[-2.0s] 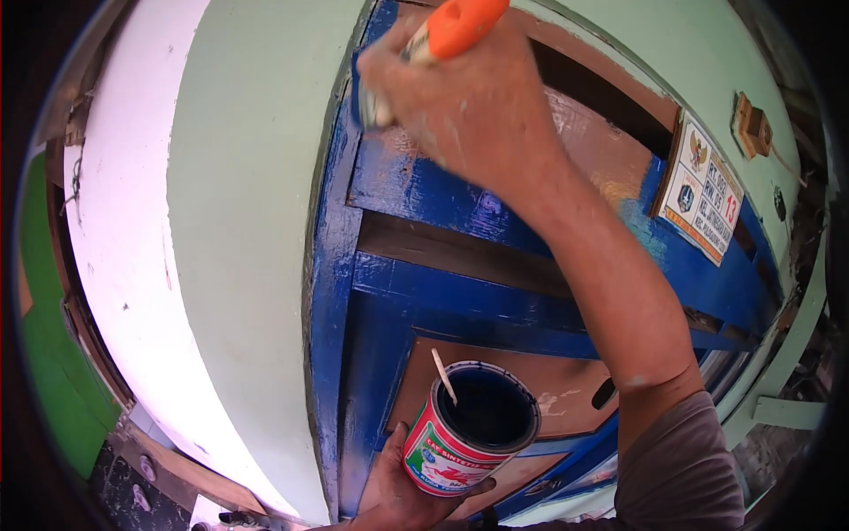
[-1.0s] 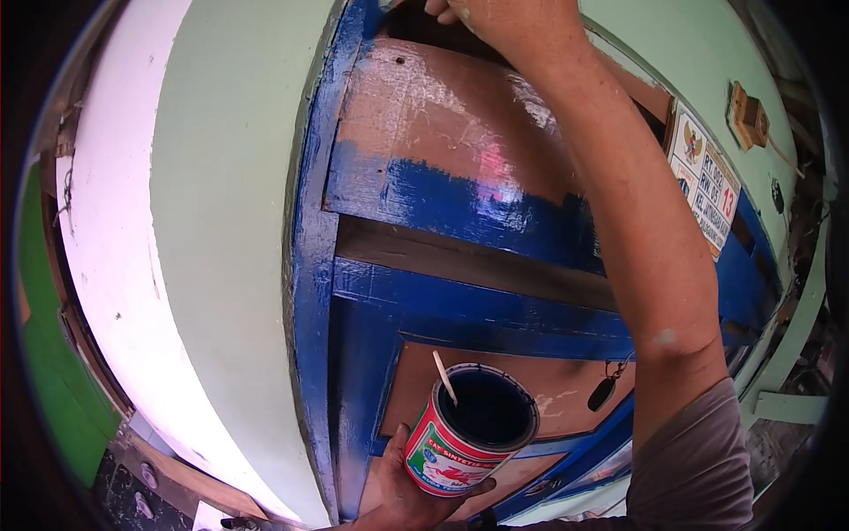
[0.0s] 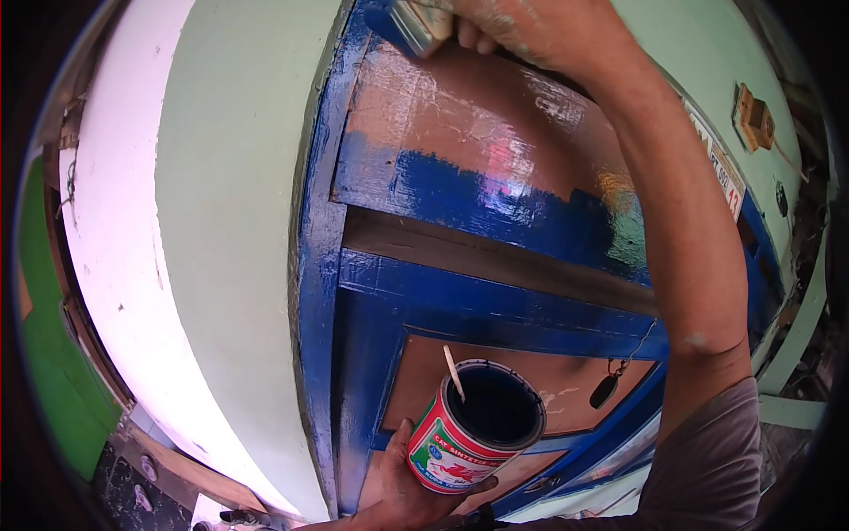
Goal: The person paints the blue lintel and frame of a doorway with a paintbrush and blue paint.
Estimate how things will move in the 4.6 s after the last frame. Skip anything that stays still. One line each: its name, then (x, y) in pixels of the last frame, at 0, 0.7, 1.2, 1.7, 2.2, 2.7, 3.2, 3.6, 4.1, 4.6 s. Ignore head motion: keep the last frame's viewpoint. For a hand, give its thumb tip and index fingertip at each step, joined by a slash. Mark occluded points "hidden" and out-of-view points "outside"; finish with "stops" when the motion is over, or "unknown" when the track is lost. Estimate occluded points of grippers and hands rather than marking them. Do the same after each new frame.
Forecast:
orange-handled paintbrush: (424, 23) (387, 19) (379, 52) (388, 170) (673, 297) (722, 334) (670, 365) (653, 358) (661, 355) (666, 391)
red-labelled can of blue paint with stir stick: (475, 427) (480, 432) (478, 430) (468, 425) (477, 422) (497, 425) (535, 437) (549, 437) (555, 432) (565, 437)
left hand: (399, 419)/(470, 415) (402, 425)/(472, 426) (400, 423)/(468, 424) (407, 413)/(474, 407) (428, 412)/(493, 406) (469, 409)/(517, 414) (497, 418)/(538, 421) (506, 416)/(546, 419) (514, 414)/(556, 416) (523, 414)/(563, 419)
right hand: outside outside (383, 2)/(404, 28) (388, 181)/(398, 167) (650, 272)/(653, 258) (725, 322)/(725, 318) (674, 348)/(672, 344) (633, 372)/(633, 370) (645, 367)/(645, 364) (633, 405)/(638, 393)

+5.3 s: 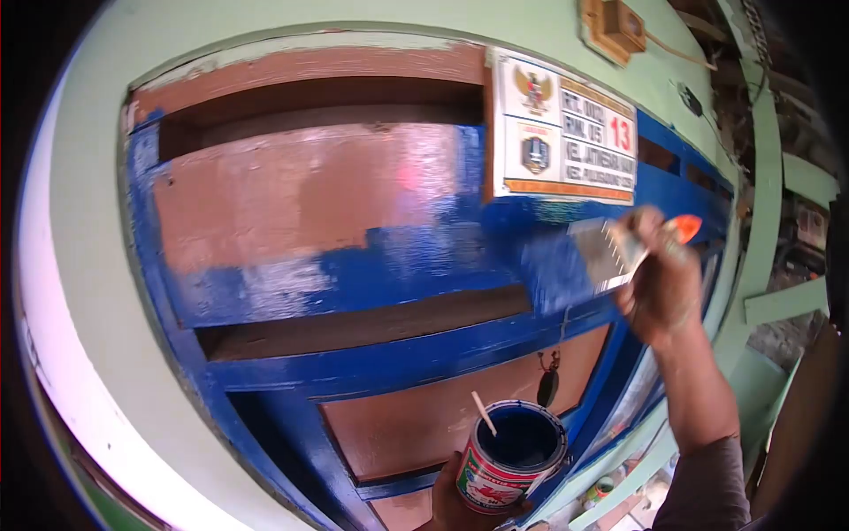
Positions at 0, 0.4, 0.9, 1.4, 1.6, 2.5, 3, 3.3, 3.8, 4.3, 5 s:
orange-handled paintbrush: (617, 250) outside (174, 76) (166, 69) (173, 74) (163, 189) (141, 229) (144, 220) (185, 202) (269, 165) (169, 240)
red-labelled can of blue paint with stir stick: (511, 458) (497, 465) (487, 464) (471, 469) (468, 468) (451, 479) (445, 477) (450, 475) (458, 470) stops
left hand: (465, 477)/(502, 445) (431, 468)/(494, 452) (426, 465)/(485, 450) (408, 471)/(469, 456) (406, 472)/(464, 458) (385, 487)/(442, 455) (385, 485)/(431, 451) (387, 476)/(443, 456) (393, 474)/(452, 459) (405, 474)/(463, 458) (397, 477)/(447, 452)
right hand: (646, 213)/(628, 221) outside (139, 68)/(164, 43) (139, 68)/(160, 60) (142, 80)/(165, 69) (157, 170)/(138, 157) (141, 180)/(142, 173) (156, 169)/(150, 162) (186, 157)/(190, 149) (270, 128)/(256, 104) (170, 183)/(148, 172)

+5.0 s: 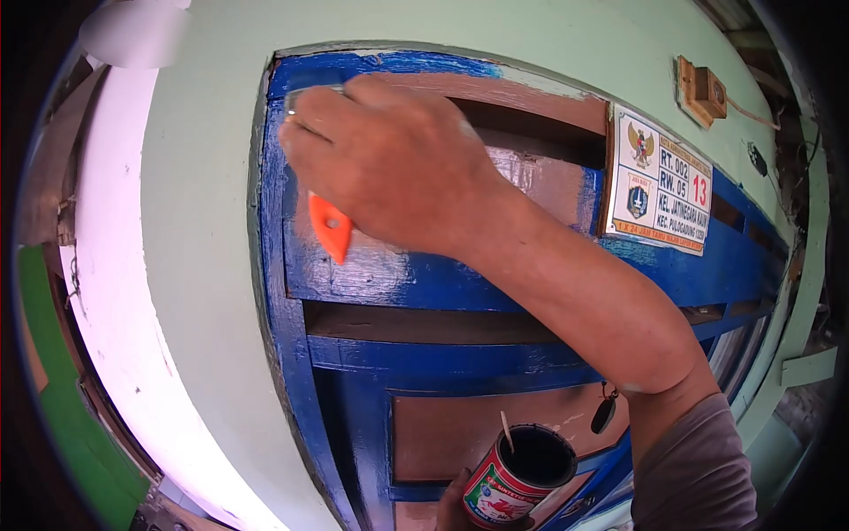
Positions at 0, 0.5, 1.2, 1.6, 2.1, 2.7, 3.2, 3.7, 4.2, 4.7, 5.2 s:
orange-handled paintbrush: (326, 212) (413, 168) (342, 149) (401, 14) (256, 65) (371, 56) (512, 65) (634, 90) (662, 120) (642, 120) (544, 85)
red-labelled can of blue paint with stir stick: (519, 477) (516, 476) (509, 479) (510, 479) (508, 480) (512, 480) (524, 478) (535, 475) stops
left hand: (456, 474)/(506, 457) (454, 470)/(508, 462) (442, 474)/(501, 465) (444, 473)/(504, 466) (442, 475)/(503, 468) (447, 473)/(509, 463) (487, 504)/(513, 463) (517, 499)/(519, 464) (545, 514)/(531, 467) (490, 474)/(533, 467) (494, 478)/(535, 466)
right hand: (338, 161)/(317, 143) (416, 135)/(415, 122) (352, 114)/(351, 110) (387, 42)/(388, 23) (290, 45)/(306, 33) (387, 52)/(396, 28) (528, 72)/(531, 52) (611, 107)/(610, 87) (637, 139)/(627, 109) (618, 142)/(607, 112) (558, 93)/(565, 77)

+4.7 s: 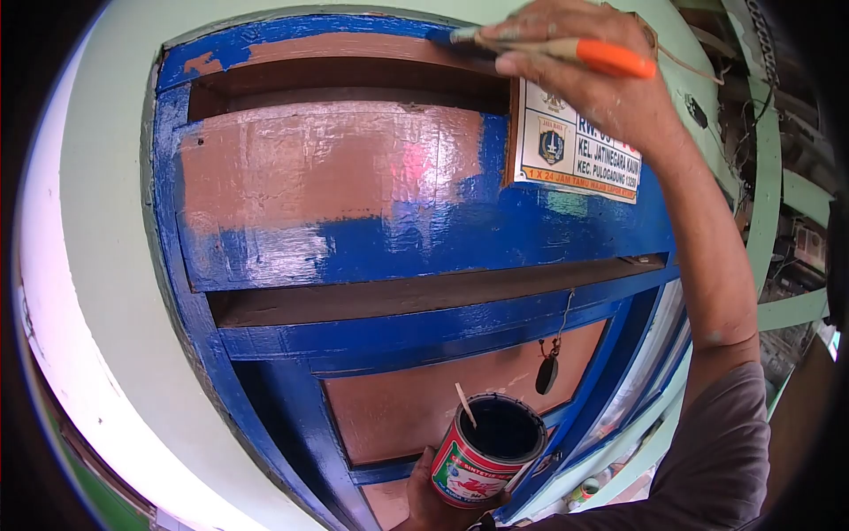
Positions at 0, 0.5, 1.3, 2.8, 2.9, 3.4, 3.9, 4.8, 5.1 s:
orange-handled paintbrush: (537, 48) (414, 24) (439, 24) (196, 68) (150, 93) (174, 83) (166, 85) (380, 24) (487, 34)
red-labelled can of blue paint with stir stick: (488, 450) (487, 450) (485, 444) (454, 449) (455, 449) (454, 451) (453, 455) (465, 457) (482, 454)
left hand: (431, 452)/(479, 438) (436, 456)/(481, 437) (421, 445)/(476, 427) (410, 464)/(450, 428) (401, 461)/(446, 426) (393, 461)/(436, 431) (391, 463)/(441, 438) (422, 473)/(457, 450) (503, 503)/(464, 452)
right hand: (507, 73)/(495, 44) (428, 27)/(443, 14) (426, 16)/(448, 14) (175, 22)/(197, 12) (151, 40)/(176, 30) (162, 51)/(182, 38) (163, 88)/(171, 75) outside outside

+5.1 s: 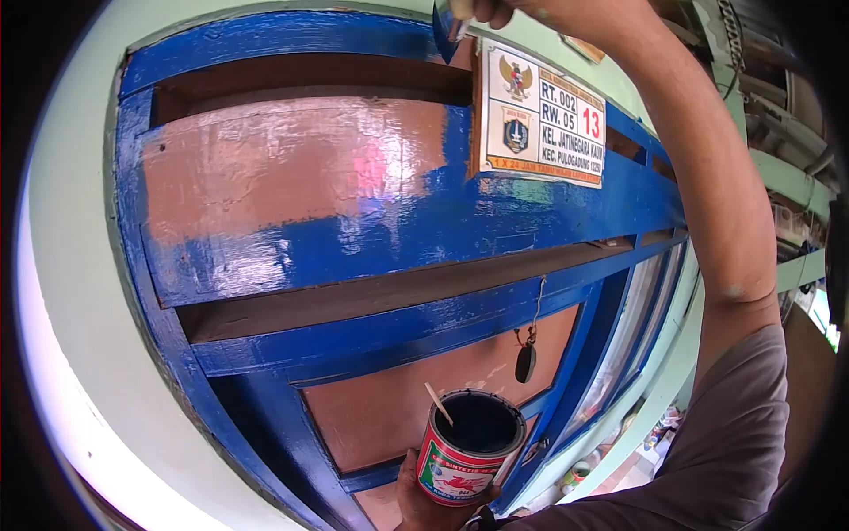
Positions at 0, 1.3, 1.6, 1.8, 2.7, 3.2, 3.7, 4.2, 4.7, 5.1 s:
orange-handled paintbrush: (454, 23) (450, 50) (457, 53) (457, 44) (493, 36) (423, 35) (306, 39) outside (507, 27) (561, 82)
left hand: (500, 494)/(452, 448) (510, 494)/(469, 446) (486, 483)/(466, 440) (408, 453)/(466, 434) (500, 488)/(463, 441) (484, 465)/(468, 437) (407, 453)/(455, 433) (395, 454)/(453, 429) unknown
right hand: outside (419, 17)/(432, 8) (429, 11)/(431, 3) (425, 13)/(430, 7) outside outside/(435, 8) (255, 7)/(300, 2) (346, 4)/(385, 6) unknown

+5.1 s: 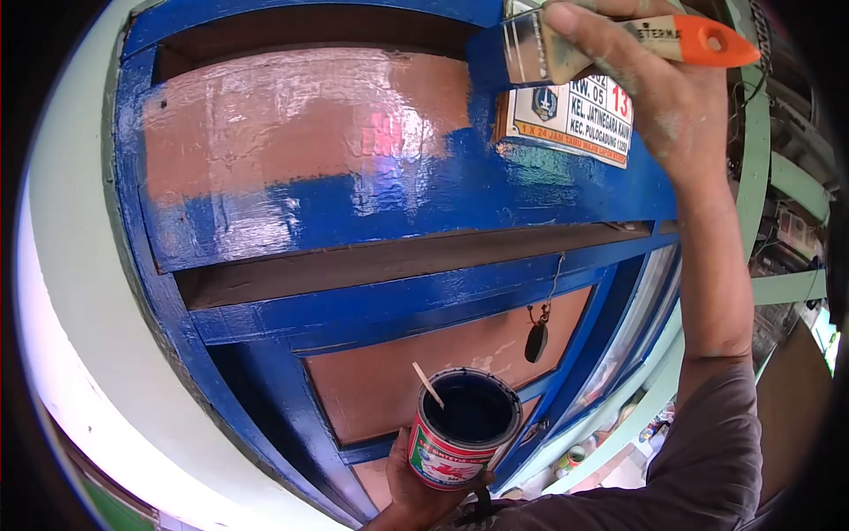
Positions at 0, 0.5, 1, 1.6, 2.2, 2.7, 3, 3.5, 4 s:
orange-handled paintbrush: (604, 44) (557, 144) (555, 250) (545, 333) (526, 400) (539, 366) (594, 263) (585, 75) (504, 36)
left hand: (471, 465)/(456, 413) (406, 426)/(464, 415) (411, 425)/(463, 412) (408, 422)/(461, 407) (400, 425)/(460, 412) (406, 423)/(469, 409) (402, 429)/(464, 415) stops
right hand: (547, 9)/(558, 4) (510, 156)/(497, 130) (503, 263)/(496, 226) (532, 327)/(527, 309) (495, 409)/(499, 390) (572, 335)/(546, 342) (636, 245)/(594, 235) (541, 60)/(536, 48) (450, 30)/(459, 30)

